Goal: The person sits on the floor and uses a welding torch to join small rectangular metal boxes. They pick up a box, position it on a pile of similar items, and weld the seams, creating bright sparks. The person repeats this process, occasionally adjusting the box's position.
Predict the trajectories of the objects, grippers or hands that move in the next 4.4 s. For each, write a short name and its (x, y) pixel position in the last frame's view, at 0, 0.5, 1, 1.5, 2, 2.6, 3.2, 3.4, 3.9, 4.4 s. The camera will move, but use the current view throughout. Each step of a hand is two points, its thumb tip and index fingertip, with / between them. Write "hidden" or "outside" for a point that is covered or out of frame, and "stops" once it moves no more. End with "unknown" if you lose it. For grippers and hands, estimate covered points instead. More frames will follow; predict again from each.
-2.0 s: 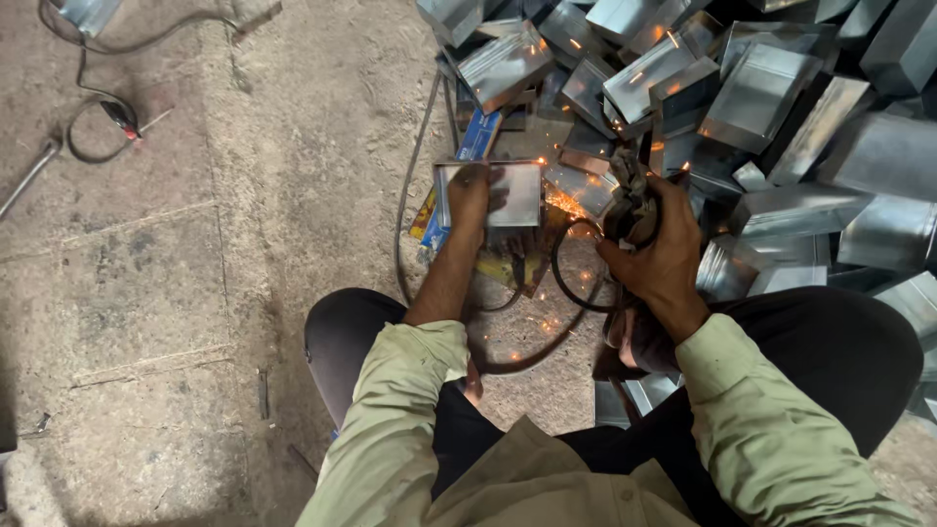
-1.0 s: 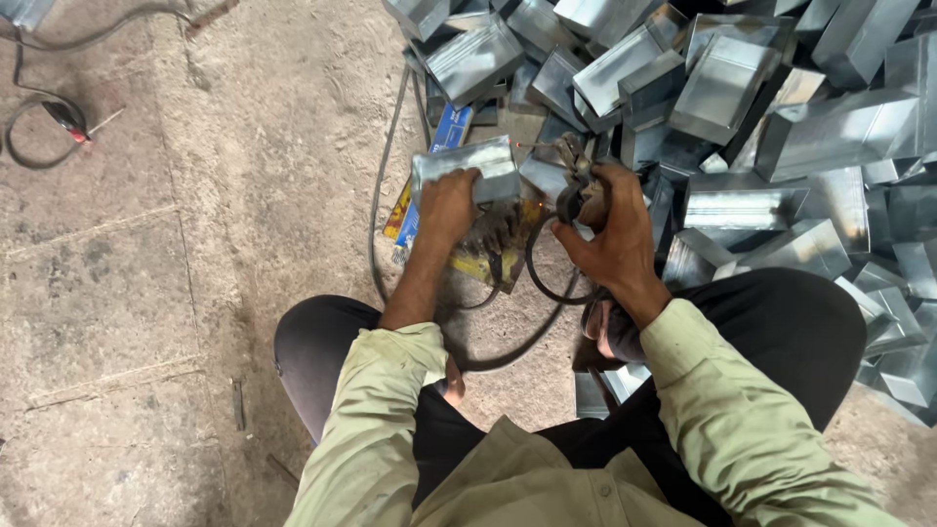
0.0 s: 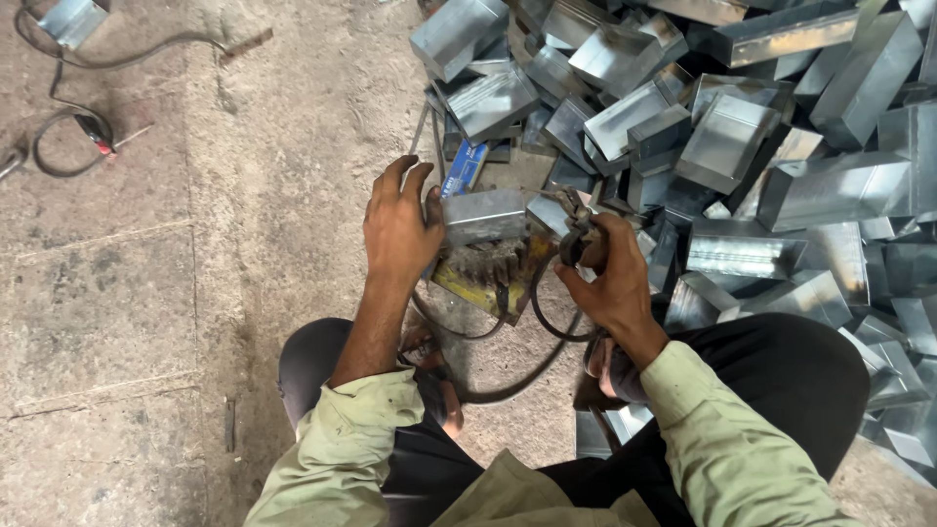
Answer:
welding electrode holder with cable: (581, 237) (583, 238) (576, 230) (578, 231) (602, 218) (588, 223) (568, 237) (566, 241) stops
rectangular sheet metal box: (480, 217) (480, 217) (480, 217) (480, 217) (480, 217) (478, 192) (453, 189) stops
left hand: (433, 193)/(428, 165) (425, 183)/(416, 157) (427, 188)/(421, 164) (431, 184)/(425, 161) (425, 169)/(407, 138) (469, 215)/(464, 182) (447, 188)/(443, 188) (447, 184)/(451, 193) stops
right hand: (559, 263)/(593, 213) (559, 254)/(590, 207) (555, 257)/(588, 210) (558, 258)/(583, 212) (560, 248)/(616, 196) (560, 250)/(603, 202) (549, 266)/(581, 218) (544, 267)/(575, 219) stops

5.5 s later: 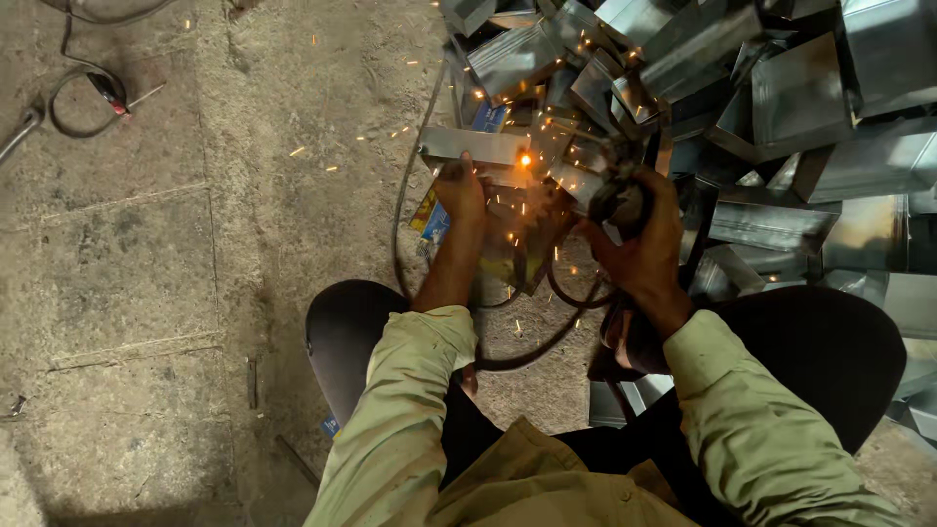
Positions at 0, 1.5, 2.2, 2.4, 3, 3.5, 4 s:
welding electrode holder with cable: (622, 198) (639, 191) (811, 161) (835, 163) (742, 156) (758, 169) (703, 171)
rectangular sheet metal box: (476, 154) (244, 61) hidden hidden hidden hidden hidden
rectangular sheet metal box: hidden hidden (655, 217) (655, 217) (627, 197) (579, 180) (451, 211)
left hand: (467, 153)/(469, 159) (263, 77)/(243, 81) (551, 209)/(553, 193) (616, 203)/(620, 190) (627, 246)/(625, 218) (585, 139)/(578, 139) (518, 195)/(511, 183)
right hand: (581, 226)/(634, 175) (604, 222)/(661, 171) (824, 147)/(832, 121) (911, 146)/(840, 125) (787, 135)/(736, 128) (808, 140)/(770, 132) (715, 168)/(709, 152)

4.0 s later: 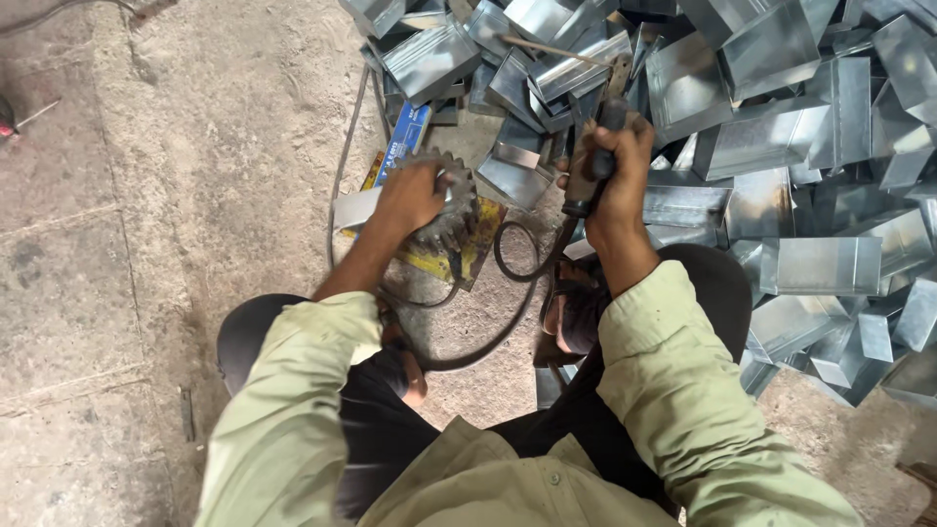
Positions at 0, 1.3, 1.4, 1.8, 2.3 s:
welding electrode holder with cable: (597, 143) (507, 206) stops
rectangular sheet metal box: (378, 203) (398, 182) stops
left hand: (447, 187)/(441, 176) (386, 183)/(382, 149) (375, 164)/(368, 127) (343, 136)/(331, 107) (339, 137)/(328, 109)
right hand: (605, 139)/(602, 127) (492, 240)/(513, 168) (491, 241)/(513, 170) (496, 229)/(512, 179) (495, 236)/(514, 167)

